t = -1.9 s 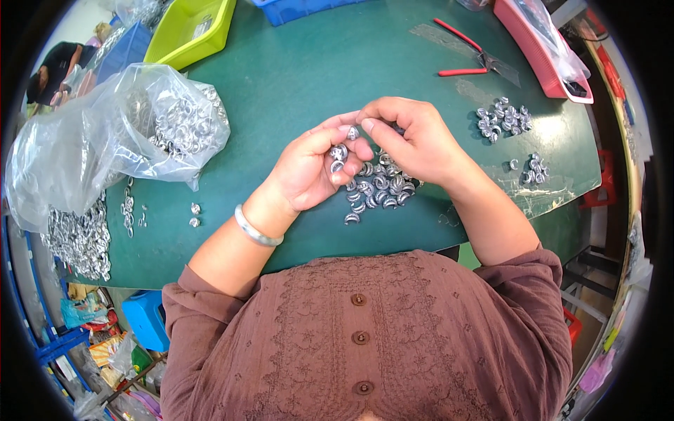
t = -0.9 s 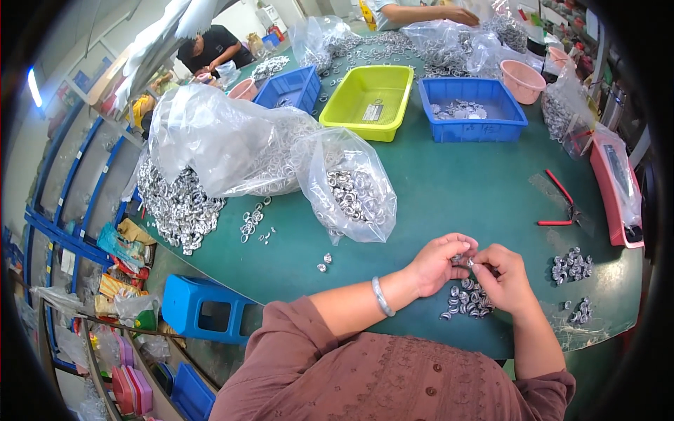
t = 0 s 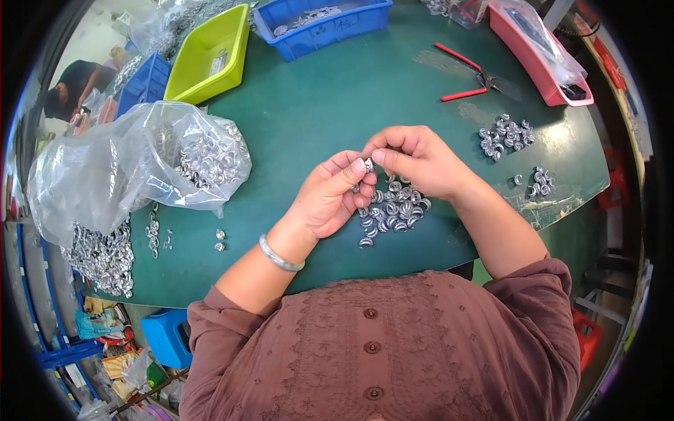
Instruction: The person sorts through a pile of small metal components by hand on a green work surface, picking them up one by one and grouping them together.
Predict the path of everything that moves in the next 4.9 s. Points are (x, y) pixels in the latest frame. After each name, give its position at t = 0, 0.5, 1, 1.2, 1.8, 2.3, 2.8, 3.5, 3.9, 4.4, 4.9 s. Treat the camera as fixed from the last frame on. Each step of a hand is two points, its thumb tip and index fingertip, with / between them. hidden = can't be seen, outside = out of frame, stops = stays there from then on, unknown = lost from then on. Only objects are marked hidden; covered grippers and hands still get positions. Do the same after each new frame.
bunch of silver metal components: (356, 187) (354, 184) (350, 178) (350, 178) (348, 174) (347, 185) (345, 188) stops
small silver metal component: (368, 165) (363, 162) (358, 155) (358, 155) (356, 153) hidden hidden hidden hidden hidden hidden
small silver metal component: hidden hidden hidden hidden (395, 146) (383, 150) (376, 160) (370, 165) (363, 159) stops
left hand: (360, 158)/(366, 162) (354, 156)/(365, 156) (348, 152)/(361, 148) (345, 151)/(362, 148) (345, 151)/(361, 147) (358, 156)/(365, 155) (363, 162)/(370, 160) (360, 159)/(365, 166) (350, 152)/(357, 159) (346, 145)/(355, 160) (350, 147)/(359, 166)
right hand: (376, 155)/(366, 159) (384, 145)/(367, 136) (386, 153)/(370, 145) (383, 152)/(372, 147) (388, 152)/(370, 133) (380, 159)/(363, 117) (372, 167)/(358, 123) (374, 171)/(349, 124) (371, 163)/(362, 148) (369, 167)/(361, 152) (365, 167)/(363, 155)

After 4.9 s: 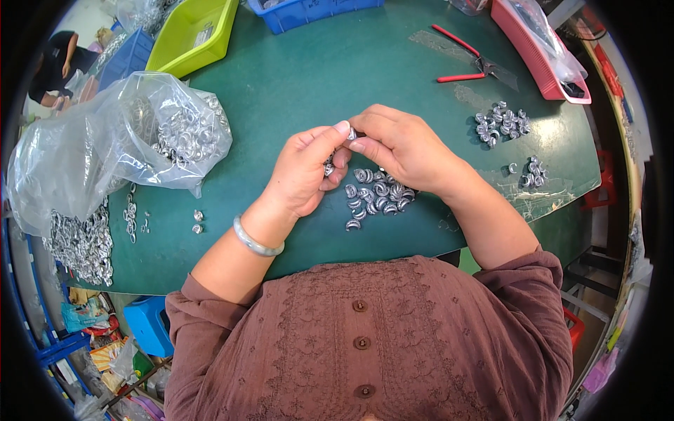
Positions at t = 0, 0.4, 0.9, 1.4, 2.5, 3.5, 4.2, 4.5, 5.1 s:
bunch of silver metal components: (329, 166) (328, 161) (318, 144) (324, 162) hidden (323, 151) (323, 152) (323, 151) (319, 144)
small silver metal component: hidden hidden hidden (361, 150) (356, 131) (353, 129) (357, 128) (352, 133) (345, 125)
left hand: (340, 122)/(349, 144) (329, 118)/(344, 143) (307, 113)/(335, 118) (336, 124)/(344, 134) (350, 136)/(357, 133) (353, 145)/(351, 121) (357, 148)/(353, 130) (353, 140)/(354, 136) (349, 137)/(345, 122)
right hand: (356, 145)/(354, 132) (357, 149)/(351, 134) (366, 163)/(358, 154) (369, 142)/(367, 140) (367, 139)/(363, 122) (368, 127)/(361, 132) (367, 134)/(364, 131) (368, 139)/(366, 135) (375, 126)/(373, 119)

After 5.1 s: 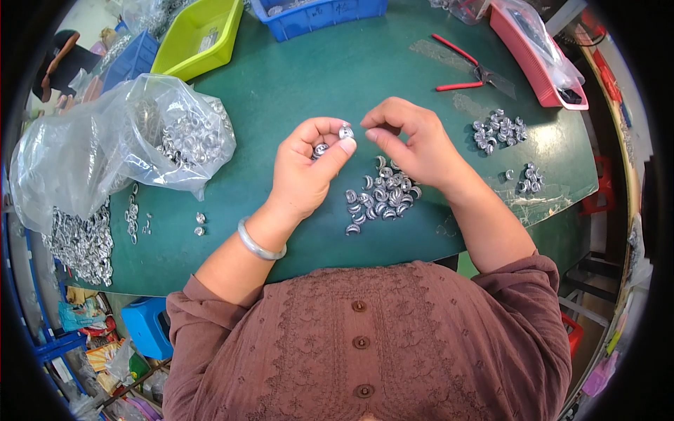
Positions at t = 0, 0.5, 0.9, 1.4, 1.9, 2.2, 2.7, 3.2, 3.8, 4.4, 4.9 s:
bunch of silver metal components: (320, 151) (327, 165) (328, 162) hidden hidden hidden hidden hidden (344, 158) (334, 156) (324, 155)
small silver metal component: hidden hidden hidden hidden (376, 164) (370, 165) (367, 147) (367, 147) (376, 143) (354, 142) (355, 141)
left hand: (350, 144)/(346, 129) (336, 138)/(345, 134) (333, 135)/(350, 138) (344, 139)/(352, 147) (361, 144)/(361, 152) (362, 151)/(363, 151) (365, 150)/(369, 158) (366, 154)/(361, 149) (370, 148)/(368, 145) (348, 138)/(357, 143) (352, 145)/(358, 136)
right hand: (375, 134)/(373, 127) (380, 150)/(385, 150) (380, 165)/(387, 162) (376, 158)/(375, 152) (379, 162)/(381, 157) (376, 172)/(375, 163) (375, 154)/(374, 144) (375, 149)/(373, 142) (377, 150)/(378, 139) (363, 149)/(360, 140) (365, 147)/(365, 138)

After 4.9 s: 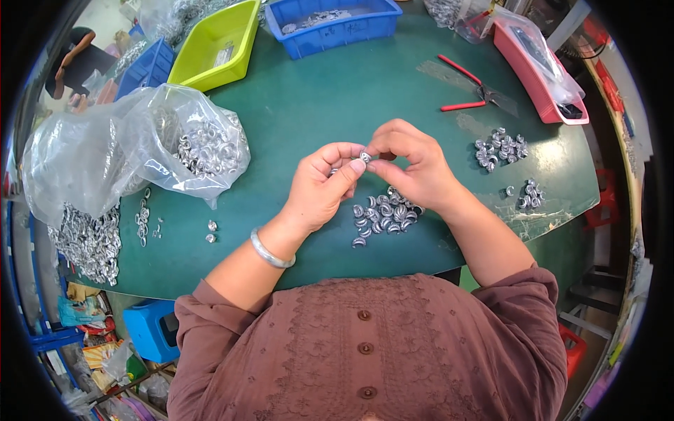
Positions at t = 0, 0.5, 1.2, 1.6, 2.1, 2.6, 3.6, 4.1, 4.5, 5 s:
left hand: (361, 162)/(367, 154) (362, 164)/(364, 149) (362, 168)/(362, 146) (366, 172)/(368, 147) (371, 174)/(364, 158) (364, 166)/(364, 152) (369, 173)/(359, 166) (369, 172)/(359, 166) (365, 173)/(364, 150) (359, 161)/(360, 156)

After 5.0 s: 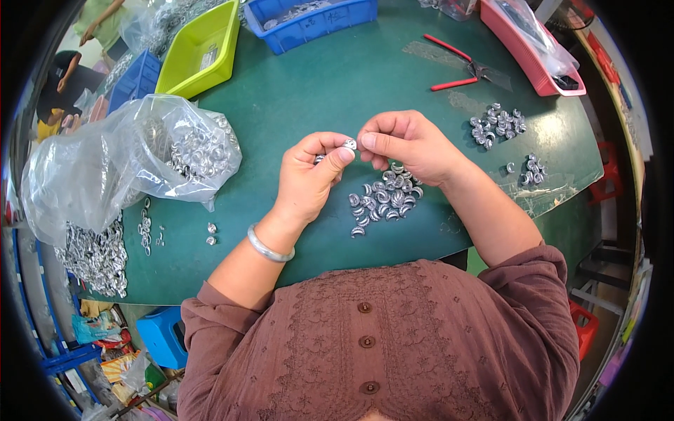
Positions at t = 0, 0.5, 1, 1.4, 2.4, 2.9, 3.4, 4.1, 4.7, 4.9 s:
bunch of silver metal components: (320, 159) (323, 164) (338, 178) (336, 174) (331, 163) (328, 163) (328, 162) (324, 169) (328, 163) (327, 163)
small silver metal component: (350, 145) (330, 142) hidden hidden hidden hidden hidden hidden hidden hidden
small silver metal component: hidden hidden (373, 156) (361, 150) (357, 146) (358, 148) (353, 148) (333, 149) hidden hidden
left hand: (349, 150)/(350, 144) (315, 131)/(337, 131) (349, 147)/(357, 156) (356, 159)/(366, 159) (360, 159)/(358, 145) (357, 158)/(356, 138) (357, 157)/(357, 146) (324, 143)/(334, 132) (353, 147)/(359, 153) (358, 152)/(360, 152)
right hand: (365, 137)/(361, 146) (396, 171)/(386, 171) (382, 158)/(374, 151) (373, 152)/(366, 145) (374, 141)/(371, 135) (367, 150)/(362, 149) (367, 155)/(366, 147) (400, 164)/(403, 156) (372, 150)/(369, 145) (370, 152)/(368, 146)

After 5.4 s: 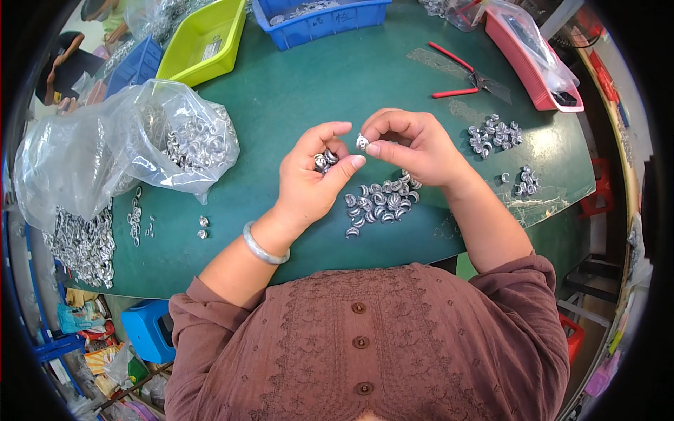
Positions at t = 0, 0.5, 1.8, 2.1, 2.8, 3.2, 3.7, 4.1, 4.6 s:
bunch of silver metal components: (325, 160) (324, 160) (326, 160) (320, 157) (340, 181) (343, 183) (333, 164) (336, 164) (330, 162)
small silver metal component: (362, 142) (352, 142) (351, 146) (344, 141) hidden hidden hidden hidden hidden
small silver metal component: hidden hidden hidden hidden (378, 149) (367, 151) (361, 154) stops
left hand: (357, 156)/(354, 138) (355, 154)/(355, 135) (359, 160)/(359, 133) (347, 147)/(353, 135) (355, 149)/(366, 160) (357, 151)/(371, 162) (365, 163)/(362, 151) (361, 165)/(358, 144) (358, 160)/(353, 142)
right hand: (372, 148)/(370, 143) (370, 146)/(363, 139) (376, 141)/(367, 142) (412, 155)/(404, 151) (387, 149)/(381, 145) (375, 149)/(366, 146) (377, 141)/(370, 139) (369, 156)/(368, 154) (372, 153)/(370, 150)

